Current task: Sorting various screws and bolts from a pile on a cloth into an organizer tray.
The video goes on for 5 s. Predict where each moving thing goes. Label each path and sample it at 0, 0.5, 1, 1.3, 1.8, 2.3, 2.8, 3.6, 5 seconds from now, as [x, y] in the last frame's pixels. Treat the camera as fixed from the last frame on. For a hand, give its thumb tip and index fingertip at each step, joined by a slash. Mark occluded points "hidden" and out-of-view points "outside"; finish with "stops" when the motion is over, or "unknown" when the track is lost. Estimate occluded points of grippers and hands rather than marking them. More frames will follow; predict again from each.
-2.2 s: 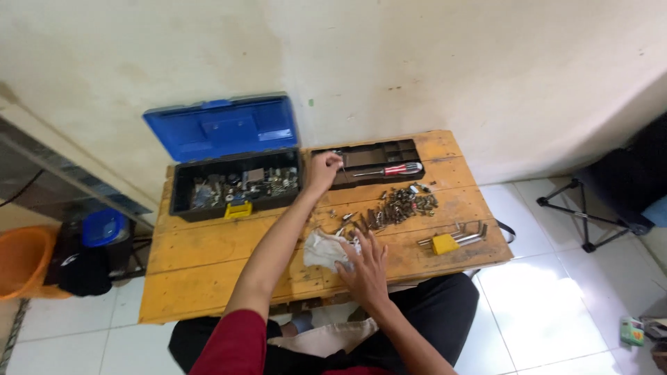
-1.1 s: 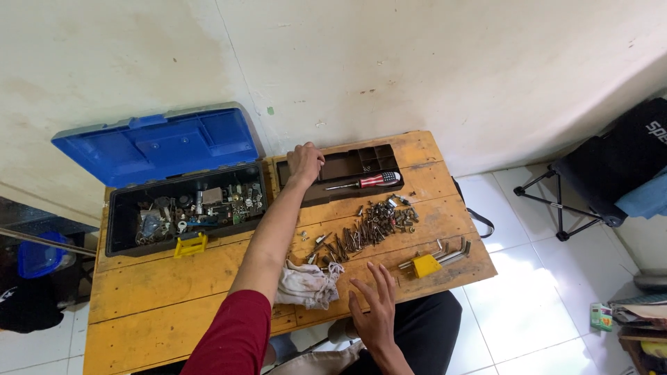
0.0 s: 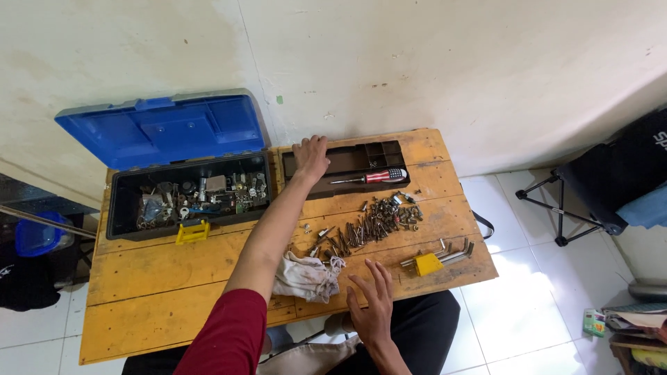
left hand: [327, 160]/[324, 149] [316, 163]/[335, 157] [321, 164]/[316, 158] [320, 164]/[317, 163] [301, 160]/[327, 151] [281, 217]/[289, 205] [238, 266]/[251, 253] [267, 272]/[270, 259] [286, 277]/[275, 256]
right hand: [351, 287]/[349, 277] [354, 287]/[352, 276] [355, 287]/[353, 276] [354, 286]/[352, 276] [355, 286]/[351, 278] [357, 231]/[357, 227] [347, 253]/[350, 252] [354, 251]/[355, 252] [304, 263]/[303, 259]

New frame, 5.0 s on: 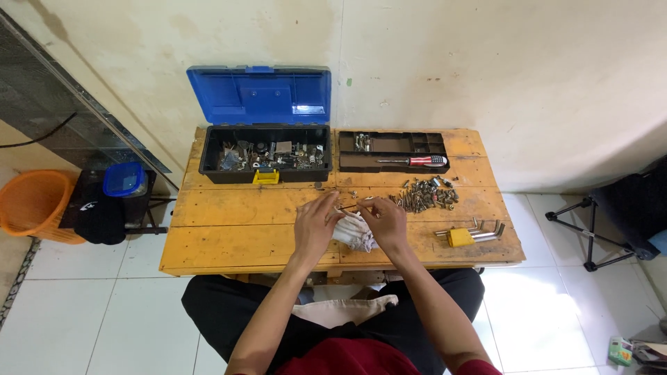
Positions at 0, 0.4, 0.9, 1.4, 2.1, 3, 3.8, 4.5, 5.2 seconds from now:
white stained cloth: [354, 232] [354, 232] [354, 232] [354, 232] [340, 231] [387, 195] [379, 188] stops
long rusty screw: [350, 206] [353, 205] [351, 205] [334, 203] [307, 197] [354, 183] [356, 194] stops
left hand: [344, 212]/[337, 195] [340, 209]/[344, 205] [340, 209]/[343, 202] [329, 209]/[333, 205] [303, 208]/[305, 205] [347, 193]/[346, 195] [353, 199]/[354, 200] stops
right hand: [357, 210]/[357, 205] [363, 207]/[363, 200] [362, 206]/[364, 200] [349, 213]/[355, 193] [345, 240]/[330, 214] [375, 198]/[394, 173] [367, 191]/[378, 175] [372, 189]/[378, 172] [368, 194]/[376, 178]

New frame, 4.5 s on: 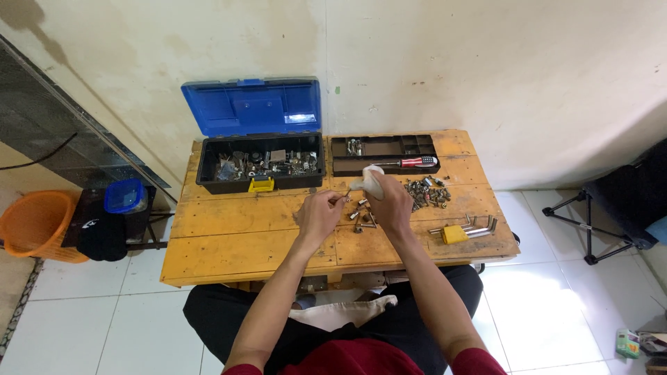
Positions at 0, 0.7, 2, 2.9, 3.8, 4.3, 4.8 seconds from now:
white stained cloth: [370, 183] [370, 188] [359, 203] [363, 180] stops
right hand: [366, 189]/[371, 172] [362, 194]/[369, 178] [356, 199]/[363, 177] [355, 194]/[369, 156] [364, 191]/[359, 170] [366, 194]/[358, 175] [369, 195]/[364, 176]

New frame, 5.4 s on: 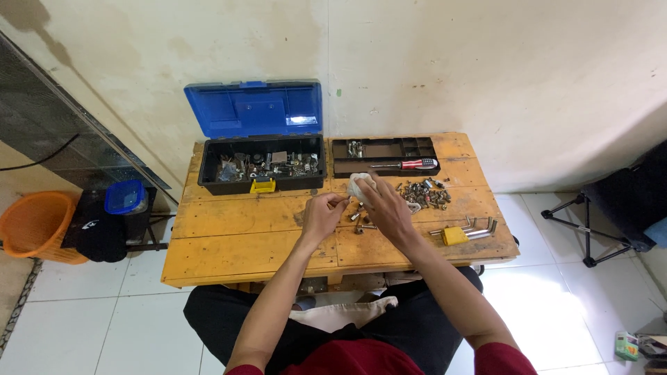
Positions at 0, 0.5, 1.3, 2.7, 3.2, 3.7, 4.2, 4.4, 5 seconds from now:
white stained cloth: [360, 186] [361, 183] [362, 181] [366, 177] [364, 178] [360, 180] [365, 183] [367, 182] [373, 178]
left hand: [345, 199]/[348, 200] [346, 199]/[346, 200] [347, 201]/[348, 199] [344, 195]/[335, 194] [344, 198]/[333, 199] stops
right hand: [365, 201]/[357, 179] [371, 201]/[352, 186] [373, 198]/[355, 183] [375, 195]/[358, 180] [370, 192]/[356, 179] [365, 195]/[354, 183] [369, 195]/[359, 188] [372, 193]/[361, 187] [376, 190]/[368, 180]

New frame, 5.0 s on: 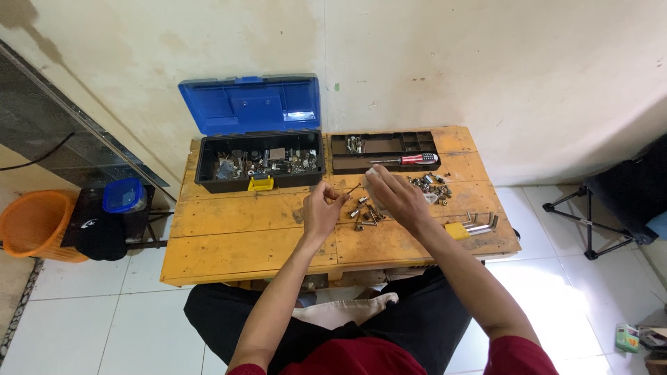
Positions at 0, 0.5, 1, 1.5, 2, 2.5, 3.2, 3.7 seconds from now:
white stained cloth: [373, 175] [380, 194] [354, 224] [353, 224] [354, 223] [348, 188] stops
long rusty screw: [352, 190] [335, 186] [328, 192] [320, 197] [313, 202] [329, 193] stops
left hand: [344, 197]/[332, 201] [332, 194]/[327, 185] [311, 204]/[311, 197] [304, 201]/[304, 195] [316, 203]/[313, 197] [335, 197]/[329, 190] stops
right hand: [376, 187]/[368, 177] [384, 180]/[386, 166] [345, 227]/[345, 211] [357, 239]/[353, 208] [363, 239]/[351, 212] [356, 203]/[346, 184] [351, 198]/[341, 183] [357, 202]/[346, 183]

